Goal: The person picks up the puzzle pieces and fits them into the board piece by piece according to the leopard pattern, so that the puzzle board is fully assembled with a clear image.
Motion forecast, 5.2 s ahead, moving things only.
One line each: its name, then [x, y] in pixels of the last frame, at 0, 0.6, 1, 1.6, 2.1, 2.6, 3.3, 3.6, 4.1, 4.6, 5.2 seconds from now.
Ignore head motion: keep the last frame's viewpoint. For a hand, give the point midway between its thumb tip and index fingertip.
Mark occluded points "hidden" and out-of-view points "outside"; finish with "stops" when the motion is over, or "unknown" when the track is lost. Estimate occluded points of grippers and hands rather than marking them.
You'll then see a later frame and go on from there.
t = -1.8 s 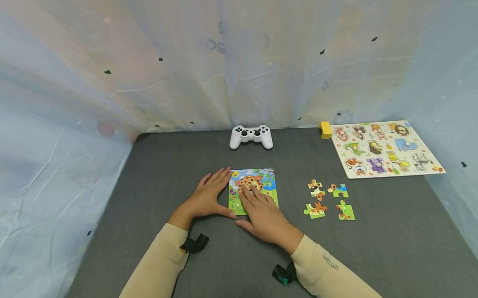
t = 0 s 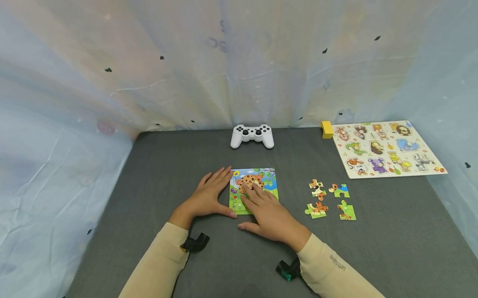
green puzzle piece with leopard paws: [317, 211] [317, 211] [317, 211] [317, 211] [317, 211] [317, 211] [317, 211] [317, 211] [318, 210] [316, 204] [300, 202]
right hand: [236, 211] [234, 211] [234, 211] [251, 207] [289, 193] [328, 177] [329, 182] [315, 201] [315, 211] [316, 205] [299, 199]

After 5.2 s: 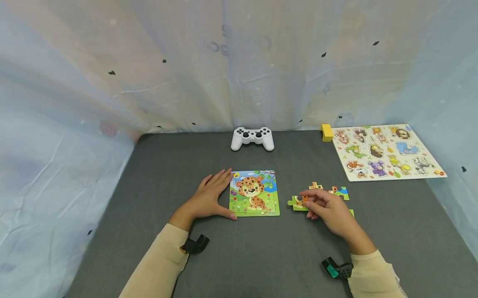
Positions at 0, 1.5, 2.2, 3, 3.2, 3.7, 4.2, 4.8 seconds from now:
green puzzle piece with leopard paws: [300, 204] [255, 202] [253, 205] hidden hidden hidden hidden [254, 206]
right hand: [299, 201] [257, 200] [246, 216] [243, 223] [244, 223] [242, 225] [242, 230] [271, 215]

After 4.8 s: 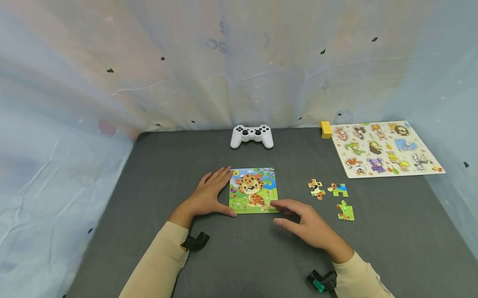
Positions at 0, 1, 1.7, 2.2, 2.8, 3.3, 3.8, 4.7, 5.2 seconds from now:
green corner puzzle piece: [346, 212] [346, 212] [346, 212] [346, 211] [343, 209] [318, 204] [294, 208] [269, 200] [269, 202]
right hand: [270, 213] [355, 182] [349, 191] [341, 207] [339, 203] [317, 200] [293, 204] [270, 197] [264, 210]

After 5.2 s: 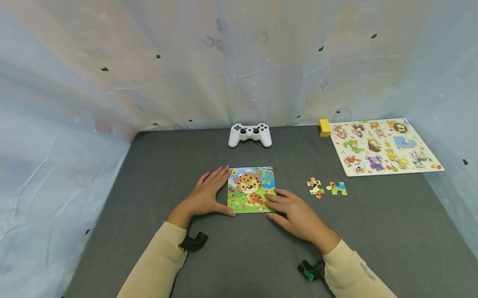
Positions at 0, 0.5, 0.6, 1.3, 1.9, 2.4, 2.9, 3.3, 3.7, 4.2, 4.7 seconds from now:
blue and green puzzle piece: [338, 188] [338, 188] [338, 188] [338, 188] [338, 188] [338, 188] [338, 188] [338, 188] [341, 191] [346, 180] [335, 178]
right hand: [263, 209] [263, 213] [263, 213] [288, 194] [329, 172] [359, 166] [350, 173] [331, 187] [332, 191] [339, 181] [332, 175]

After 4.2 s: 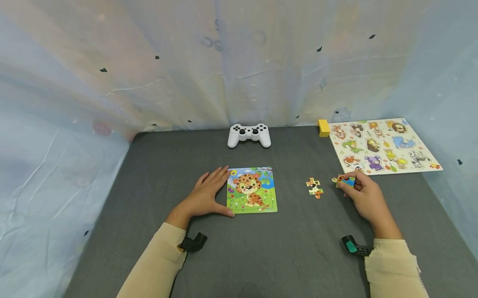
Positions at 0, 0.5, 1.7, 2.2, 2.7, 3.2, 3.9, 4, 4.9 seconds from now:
blue and green puzzle piece: [345, 180] [334, 178] [281, 196] [267, 189] stops
right hand: [338, 181] [331, 175] [282, 194] [268, 189] [267, 187] [256, 207] [254, 207] [254, 207] [255, 213]

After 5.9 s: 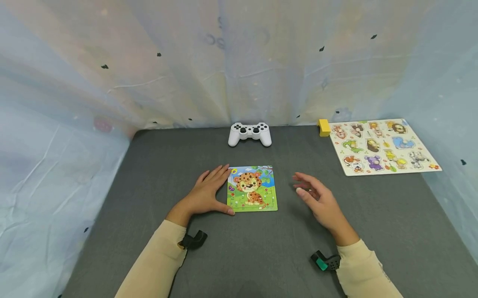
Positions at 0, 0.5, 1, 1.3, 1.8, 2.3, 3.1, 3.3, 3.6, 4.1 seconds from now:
leopard face puzzle piece: [315, 186] [315, 186] [315, 186] [315, 186] [314, 186] [313, 187] [293, 194] [285, 197] [273, 201] [258, 193]
right hand: [295, 183] [331, 168] [329, 169] [313, 181] [312, 188] [312, 187] [293, 191] [285, 194] [273, 198] [261, 191]

